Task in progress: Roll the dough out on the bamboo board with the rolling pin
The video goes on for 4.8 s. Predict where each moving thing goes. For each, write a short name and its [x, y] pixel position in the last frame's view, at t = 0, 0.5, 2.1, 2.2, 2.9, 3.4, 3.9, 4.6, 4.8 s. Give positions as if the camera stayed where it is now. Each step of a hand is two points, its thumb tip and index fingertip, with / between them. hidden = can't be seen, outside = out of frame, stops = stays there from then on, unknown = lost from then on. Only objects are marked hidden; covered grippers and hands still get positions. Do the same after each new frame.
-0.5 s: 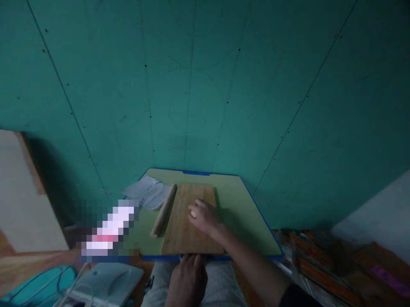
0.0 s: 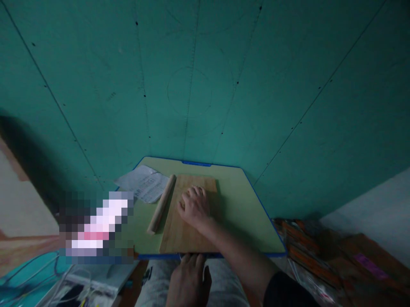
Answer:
small pale dough ball: [193, 197] [192, 189] hidden [200, 181] [198, 204] hidden hidden [195, 194] [201, 205]
right hand: [176, 203]/[181, 201] [189, 172]/[187, 175] [195, 172]/[194, 171] [199, 169]/[196, 173] [191, 200]/[190, 204] [191, 206]/[187, 209] [170, 193]/[172, 189] [190, 198]/[191, 189] [200, 196]/[198, 199]

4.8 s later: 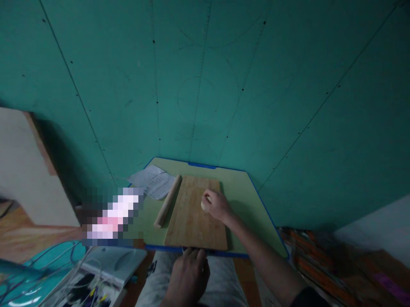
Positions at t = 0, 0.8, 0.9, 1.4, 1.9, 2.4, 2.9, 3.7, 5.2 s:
small pale dough ball: [205, 205] [201, 198] [201, 197] [205, 197] [206, 213] [203, 204] [201, 196] hidden [209, 203]
right hand: [204, 196]/[202, 199] [188, 186]/[196, 179] [191, 179]/[196, 173] [200, 199]/[202, 199] [203, 199]/[197, 197] [186, 203]/[193, 188] [197, 177]/[194, 181] [201, 209]/[196, 201] [206, 204]/[204, 198]

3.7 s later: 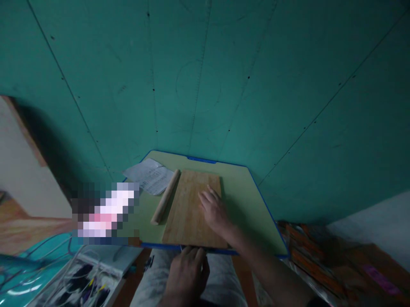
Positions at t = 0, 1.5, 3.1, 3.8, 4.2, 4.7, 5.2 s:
small pale dough ball: hidden [208, 200] [198, 185] [208, 196] [206, 193] [204, 190] [203, 188]
right hand: [200, 205]/[194, 197] [205, 201]/[203, 194] [193, 170]/[190, 171] [206, 194]/[208, 193] [206, 197]/[199, 193] [192, 189]/[199, 179] [192, 167]/[191, 168]

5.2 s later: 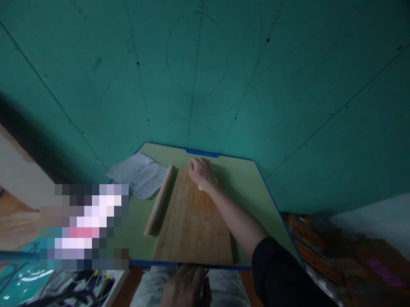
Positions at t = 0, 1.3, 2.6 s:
small pale dough ball: [204, 186] hidden [212, 202]
right hand: [191, 162]/[190, 164] [209, 198]/[205, 200] [201, 175]/[202, 185]

